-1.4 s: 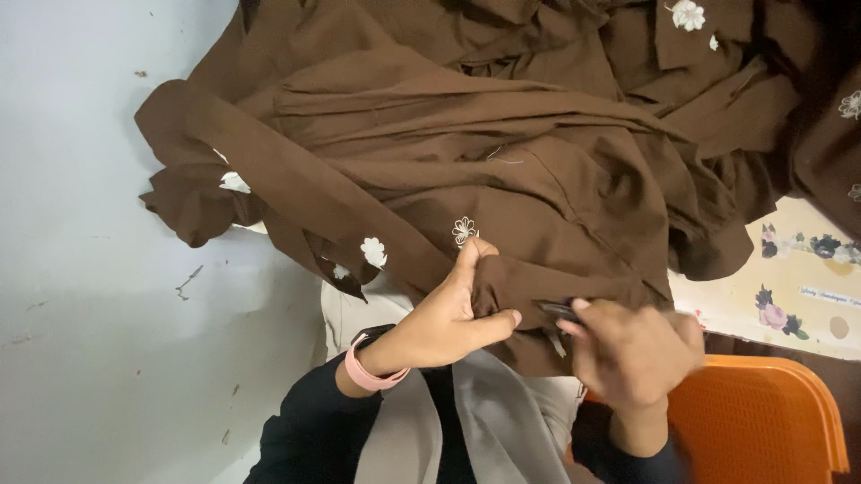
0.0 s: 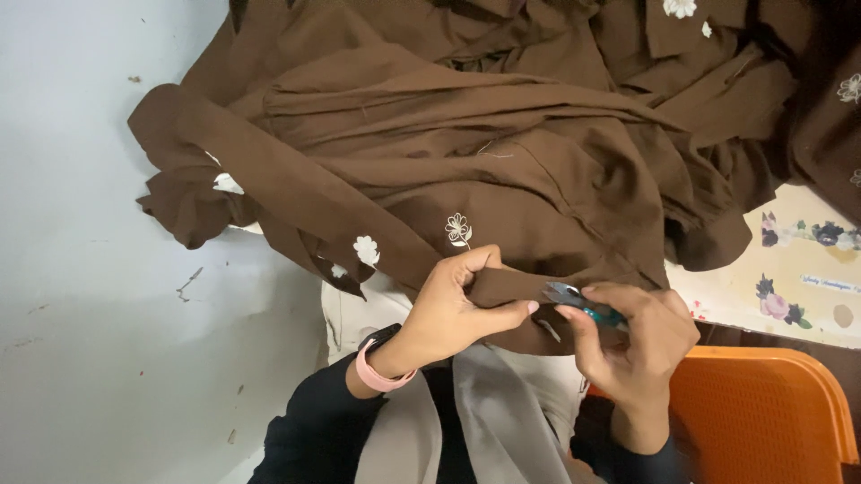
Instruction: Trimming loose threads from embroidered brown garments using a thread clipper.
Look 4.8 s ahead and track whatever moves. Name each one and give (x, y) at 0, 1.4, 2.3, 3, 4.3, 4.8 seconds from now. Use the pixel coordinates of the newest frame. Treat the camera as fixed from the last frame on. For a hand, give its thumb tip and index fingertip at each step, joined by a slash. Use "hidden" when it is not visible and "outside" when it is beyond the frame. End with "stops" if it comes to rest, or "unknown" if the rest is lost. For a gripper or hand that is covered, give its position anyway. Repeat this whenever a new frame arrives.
teal and black thread clipper: (589, 305) (591, 298) (687, 287) (598, 290) (575, 298) (596, 303)
left hand: (531, 305)/(494, 302) (529, 301)/(503, 285) (473, 287)/(423, 263) (480, 264)/(481, 239) (478, 304)/(466, 320) (508, 323)/(484, 310)
right hand: (568, 299)/(599, 301) (579, 295)/(602, 279) (668, 270)/(658, 273) (579, 288)/(607, 275) (566, 292)/(573, 290) (556, 304)/(564, 286)

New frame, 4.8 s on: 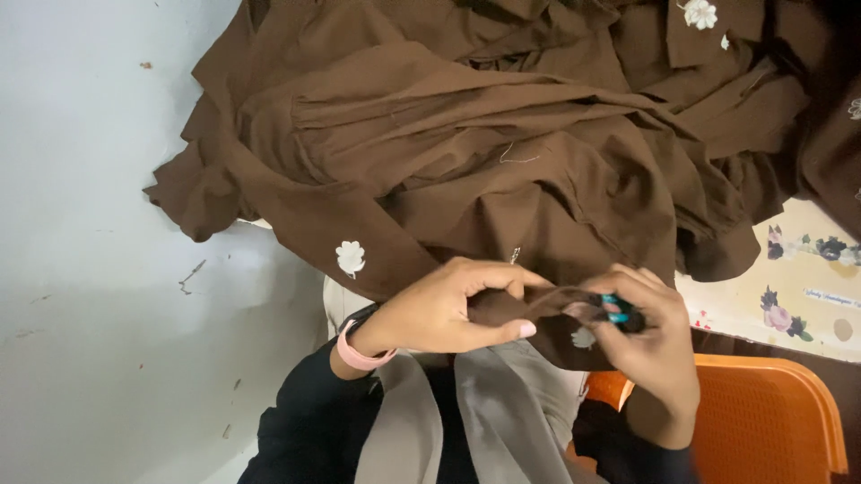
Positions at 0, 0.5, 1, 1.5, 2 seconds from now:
teal and black thread clipper: (615, 309) (645, 282) (585, 304) (583, 307) (564, 331)
left hand: (530, 327)/(506, 313) (516, 306)/(491, 269) (521, 308)/(500, 272) (518, 315)/(491, 283) (530, 325)/(506, 288)
right hand: (574, 308)/(582, 291) (608, 276)/(642, 267) (580, 298)/(587, 287) (568, 301)/(572, 296) (539, 327)/(555, 283)

